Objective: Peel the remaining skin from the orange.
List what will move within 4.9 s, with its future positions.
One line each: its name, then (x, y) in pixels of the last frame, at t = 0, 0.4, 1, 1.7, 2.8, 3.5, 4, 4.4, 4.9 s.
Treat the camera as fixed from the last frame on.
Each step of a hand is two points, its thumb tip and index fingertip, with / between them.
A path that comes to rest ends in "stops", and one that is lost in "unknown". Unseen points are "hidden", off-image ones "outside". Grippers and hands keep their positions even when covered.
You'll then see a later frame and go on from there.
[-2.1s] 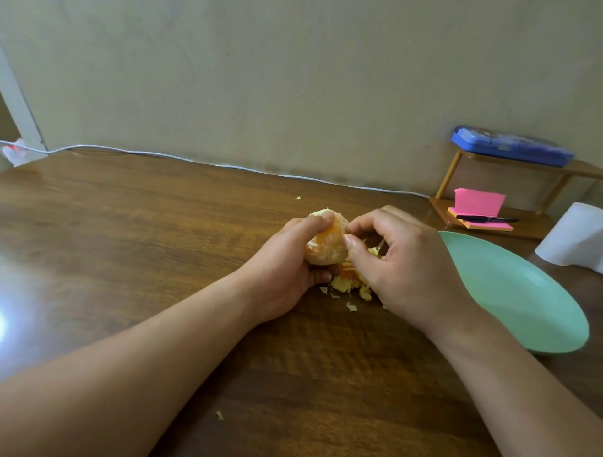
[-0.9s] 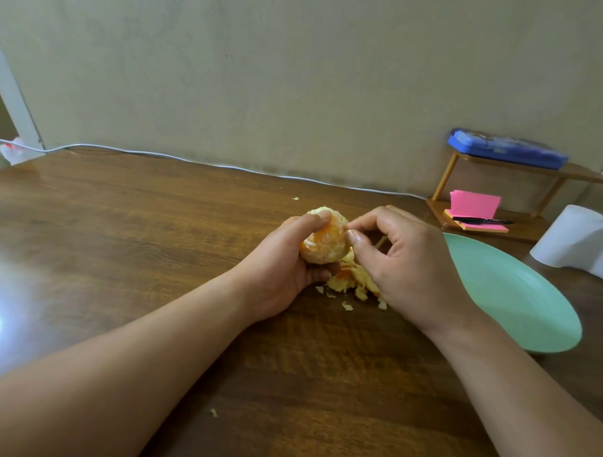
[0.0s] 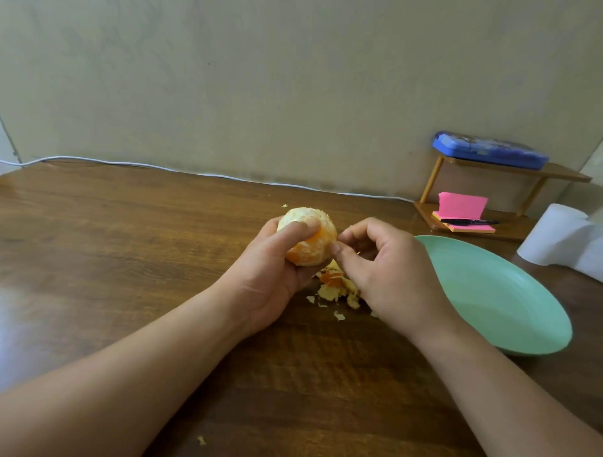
peeled orange: (307, 236) (313, 233) (312, 234) (309, 230) (309, 233) (315, 244) (308, 236) (291, 226) (290, 228)
strip of white orange pith: hidden hidden hidden hidden hidden (337, 239) (338, 231) (343, 234) (344, 264)
left hand: (316, 226)/(314, 223) (306, 210)/(335, 233) (322, 234)/(316, 220) (312, 223)/(318, 220) (320, 222)/(327, 227) (314, 225)/(328, 237) (304, 211)/(322, 223) (283, 199)/(317, 221) (281, 203)/(322, 225)
right hand: (333, 244)/(337, 245) (348, 236)/(347, 230) (342, 239)/(338, 245) (347, 238)/(339, 233) (343, 240)/(340, 245) (347, 242)/(340, 246) (352, 238)/(346, 240) (360, 240)/(352, 246) (359, 260)/(342, 256)

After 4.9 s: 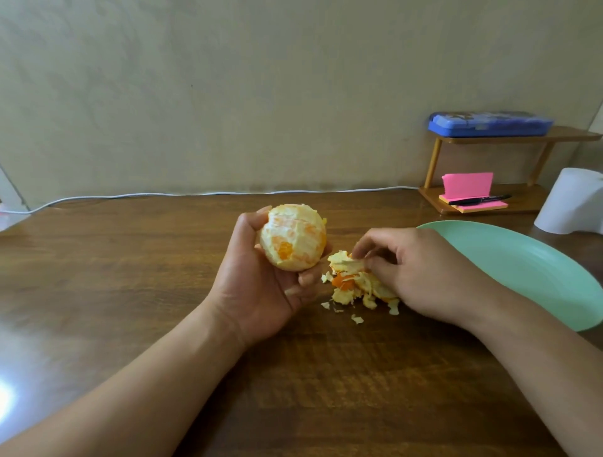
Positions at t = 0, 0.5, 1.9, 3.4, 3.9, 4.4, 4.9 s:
peeled orange: (293, 236) (309, 243) (314, 241) (317, 244) (312, 243) (319, 246) (309, 241)
left hand: (280, 213)/(325, 229) (300, 220)/(327, 233) (303, 227)/(328, 230) (314, 229)/(334, 235) (307, 225)/(334, 233) (313, 230)/(339, 238) (297, 221)/(336, 233)
right hand: (369, 258)/(351, 257) (371, 249)/(352, 254) (361, 245)/(346, 265) (341, 250)/(345, 265) (345, 246)/(345, 260) (349, 249)/(350, 258) (356, 243)/(355, 254)

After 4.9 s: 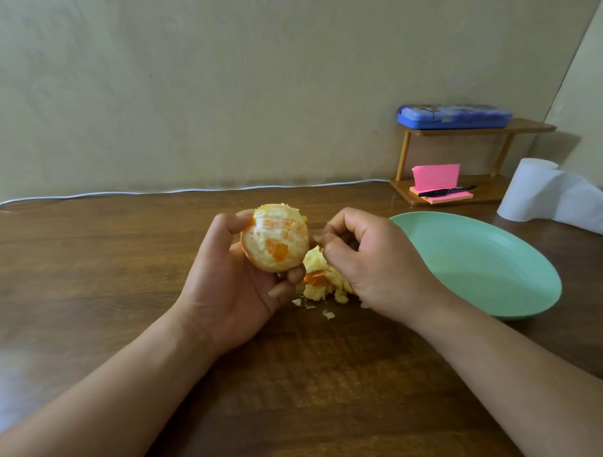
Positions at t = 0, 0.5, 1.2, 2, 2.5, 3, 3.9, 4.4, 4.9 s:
peeled orange: (275, 237) (284, 240) (292, 249) (291, 250) (292, 247) (288, 247) (288, 249) (291, 254) (291, 253)
left hand: (261, 217)/(303, 228) (274, 233)/(303, 233) (291, 248)/(299, 227) (290, 252)/(292, 229) (284, 248)/(298, 235) (281, 244)/(293, 232) (287, 247)/(294, 233) stops
right hand: (324, 237)/(323, 249) (339, 237)/(322, 234) (312, 238)/(322, 245) (311, 245)/(317, 251) (338, 231)/(322, 247) (331, 267)/(320, 252) (308, 244)/(314, 243) (314, 245)/(316, 253) (318, 242)/(316, 251)

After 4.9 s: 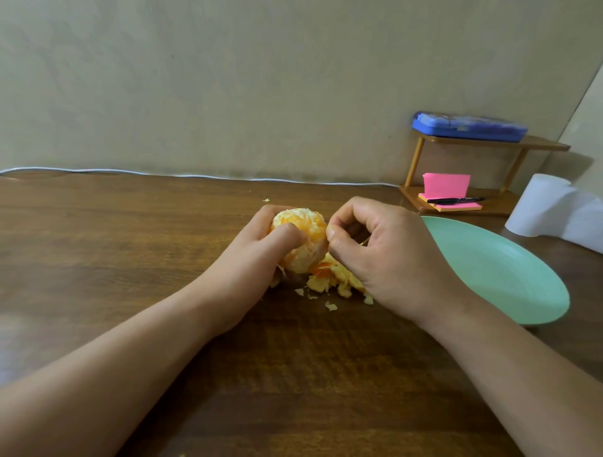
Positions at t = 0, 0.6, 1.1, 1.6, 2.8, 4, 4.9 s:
left hand: (301, 234)/(307, 216) (303, 232)/(301, 210) (302, 234)/(310, 217) (291, 228)/(303, 212) (292, 230)/(303, 208) (293, 231)/(307, 208) (286, 229)/(308, 217)
right hand: (329, 230)/(326, 239) (326, 231)/(323, 233) (332, 232)/(334, 235) (334, 223)/(330, 228) (331, 231)/(330, 237) (333, 232)/(341, 244) (327, 228)/(330, 236)

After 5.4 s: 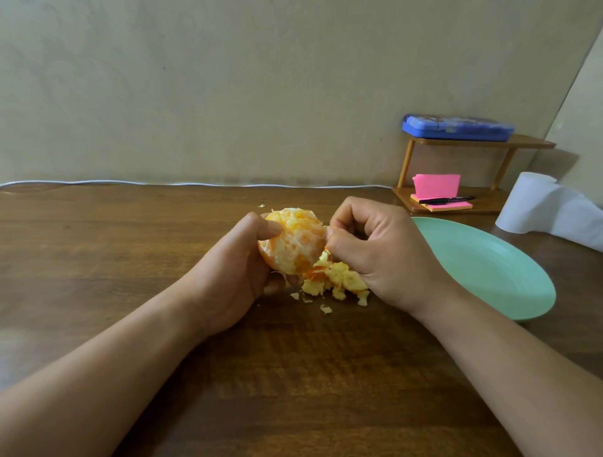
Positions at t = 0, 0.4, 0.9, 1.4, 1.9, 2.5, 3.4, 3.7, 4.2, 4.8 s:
peeled orange: (292, 240) (286, 235) (280, 229) (265, 215) (280, 225) (289, 232) (286, 237) (288, 241) stops
left hand: (281, 234)/(312, 232) (272, 227)/(309, 228) (257, 215)/(307, 218) (240, 204)/(297, 209) (267, 218)/(301, 222) (294, 233)/(308, 226) (296, 239)/(307, 225) (300, 244)/(304, 226) (300, 248)/(305, 228) (304, 253)/(300, 225)
right hand: (328, 236)/(333, 249) (333, 229)/(337, 241) (335, 226)/(338, 239) (343, 220)/(343, 233) (323, 229)/(316, 236) (326, 236)/(327, 245) (316, 226)/(320, 239) (316, 236)/(319, 244) (324, 239)/(323, 247) (320, 241)/(318, 249)

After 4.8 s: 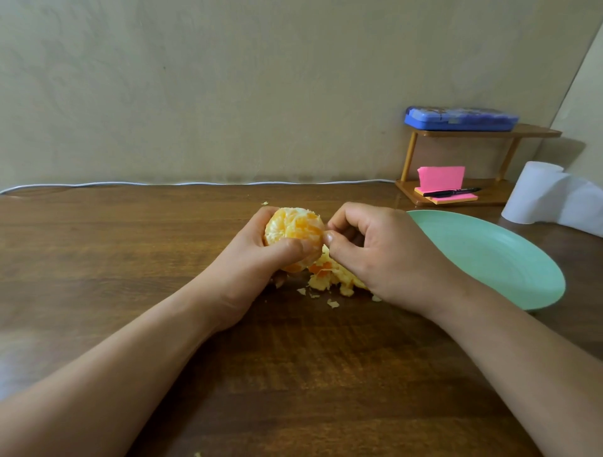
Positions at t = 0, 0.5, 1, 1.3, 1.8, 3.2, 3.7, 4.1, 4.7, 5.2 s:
peeled orange: (295, 238) (292, 233) (294, 235) (297, 235) (299, 233) (295, 230) (289, 223) (279, 220) (293, 232) (298, 235)
left hand: (310, 248)/(305, 220) (302, 241)/(305, 220) (312, 249)/(300, 212) (310, 246)/(308, 217) (298, 238)/(318, 229) (304, 241)/(307, 211) (281, 217)/(319, 217) (277, 214)/(306, 213) (291, 230)/(313, 231) (308, 254)/(308, 216)
right hand: (326, 236)/(324, 244) (335, 222)/(324, 236) (324, 235)/(325, 242) (326, 237)/(331, 243) (331, 229)/(333, 239) (333, 226)/(329, 233) (337, 218)/(331, 227) (335, 236)/(326, 251) (336, 238)/(323, 245) (339, 236)/(331, 231)

